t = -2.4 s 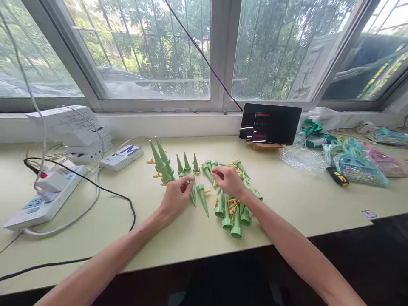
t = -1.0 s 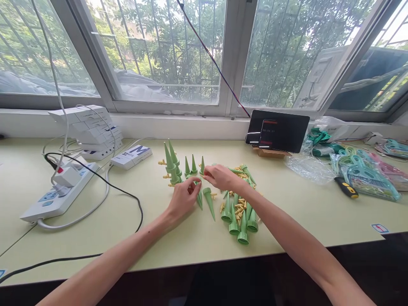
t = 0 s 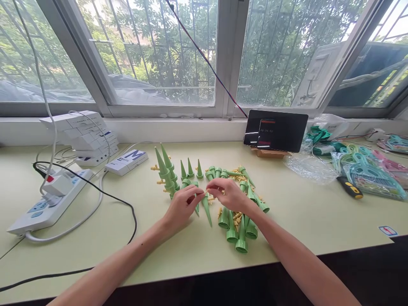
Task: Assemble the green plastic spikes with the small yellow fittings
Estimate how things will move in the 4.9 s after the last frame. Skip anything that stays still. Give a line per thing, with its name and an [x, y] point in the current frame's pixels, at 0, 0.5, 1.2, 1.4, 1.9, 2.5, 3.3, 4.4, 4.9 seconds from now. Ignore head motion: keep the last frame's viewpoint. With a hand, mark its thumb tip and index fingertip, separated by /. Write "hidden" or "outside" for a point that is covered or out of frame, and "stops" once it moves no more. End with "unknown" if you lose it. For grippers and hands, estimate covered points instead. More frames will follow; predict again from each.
green plastic spike: [207, 208] [207, 208] [204, 202] stops
small yellow fitting: [211, 201] [211, 201] [209, 195] [207, 191] stops
left hand: [203, 194]/[204, 197] [204, 195]/[204, 192] [200, 192]/[200, 193] [199, 190]/[197, 191] [200, 191]/[197, 192] [200, 191]/[197, 192] [200, 191]/[198, 193] [200, 190]/[200, 188] [202, 190]/[202, 189]
right hand: [209, 190]/[207, 194] [213, 184]/[211, 185] [215, 182]/[215, 187] [216, 182]/[216, 187] [215, 183]/[214, 187] [213, 184]/[213, 186] [211, 187]/[212, 189] [208, 191]/[209, 192] [208, 191]/[210, 193]

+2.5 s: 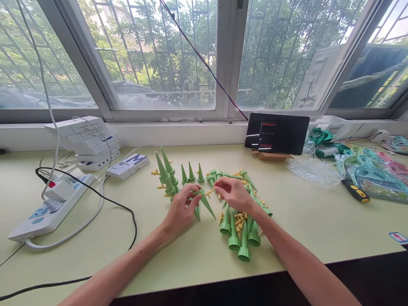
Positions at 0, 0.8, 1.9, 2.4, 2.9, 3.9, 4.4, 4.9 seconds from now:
right hand: [215, 188]/[214, 190] [212, 191]/[213, 193] [209, 196]/[210, 196] [210, 195]/[211, 198] [210, 194]/[213, 199] [211, 194]/[213, 201] [210, 197]/[211, 197] [210, 192]/[216, 203]

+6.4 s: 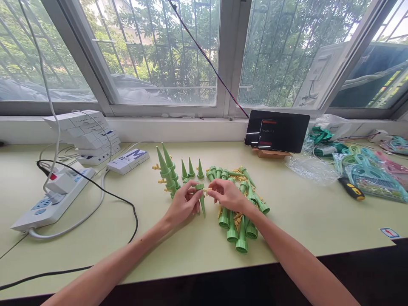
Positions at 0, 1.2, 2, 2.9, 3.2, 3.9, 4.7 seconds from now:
right hand: [206, 192]/[209, 192] [209, 189]/[215, 199] [209, 189]/[215, 200] [210, 190]/[214, 198] [209, 189]/[213, 196] [207, 193]/[210, 197] [209, 191]/[213, 200]

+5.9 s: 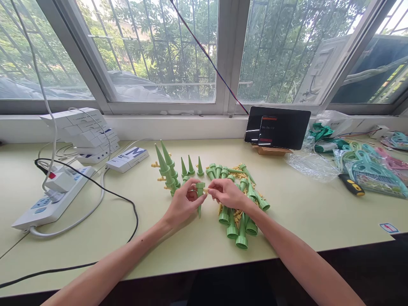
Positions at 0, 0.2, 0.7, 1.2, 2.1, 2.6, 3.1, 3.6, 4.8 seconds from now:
green plastic spike: [200, 196] [200, 197] [200, 196] [200, 196] [207, 194] [205, 185] [205, 183] [208, 182] [198, 149]
small yellow fitting: [206, 190] [206, 191] [206, 191] [206, 190] [209, 183] hidden hidden hidden [193, 147]
left hand: [206, 195]/[202, 187] [206, 195]/[202, 186] [207, 195]/[202, 186] [207, 195]/[202, 186] [203, 186]/[199, 196] [197, 181]/[199, 189] [201, 185]/[198, 194] [204, 188]/[204, 195] [205, 198]/[207, 204]
right hand: [208, 191]/[210, 196] [209, 191]/[211, 196] [207, 190]/[212, 197] [205, 190]/[211, 196] [210, 177]/[213, 187] [204, 192]/[207, 183] [208, 182]/[209, 181] [213, 176]/[211, 180] [197, 143]/[202, 150]

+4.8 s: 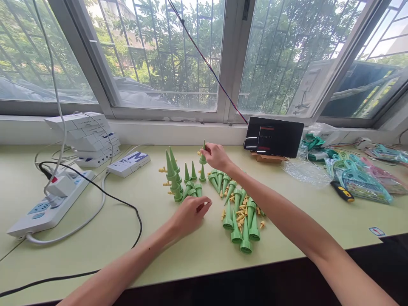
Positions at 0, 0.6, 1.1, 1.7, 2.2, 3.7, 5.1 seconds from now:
green plastic spike: [203, 155] [202, 161] stops
small yellow fitting: [199, 153] [199, 159] [199, 163] [200, 163] [200, 163] hidden hidden
left hand: [210, 202]/[211, 209] [211, 205]/[212, 211] [212, 207]/[213, 212] [212, 207]/[212, 214] [212, 205]/[201, 215] stops
right hand: [202, 149]/[207, 156] [200, 157]/[205, 162] [200, 161]/[203, 165] [202, 163]/[205, 162] [221, 175]/[231, 183] [214, 191]/[218, 191] [220, 190]/[219, 193]

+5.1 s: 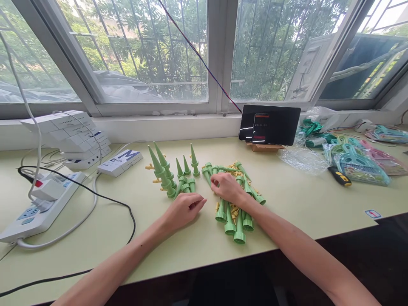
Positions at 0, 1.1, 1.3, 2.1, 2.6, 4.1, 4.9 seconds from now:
green plastic spike: [192, 185] [196, 184] [196, 184] [199, 196] stops
left hand: [204, 200]/[196, 212] [196, 183]/[189, 181] [196, 184]/[189, 182] [202, 195]/[199, 186] stops
right hand: [214, 184]/[213, 187] [203, 201]/[201, 203] [203, 201]/[201, 204] [212, 181]/[210, 185] [240, 157]/[236, 156] [237, 166]/[234, 167] [236, 167]/[229, 166]

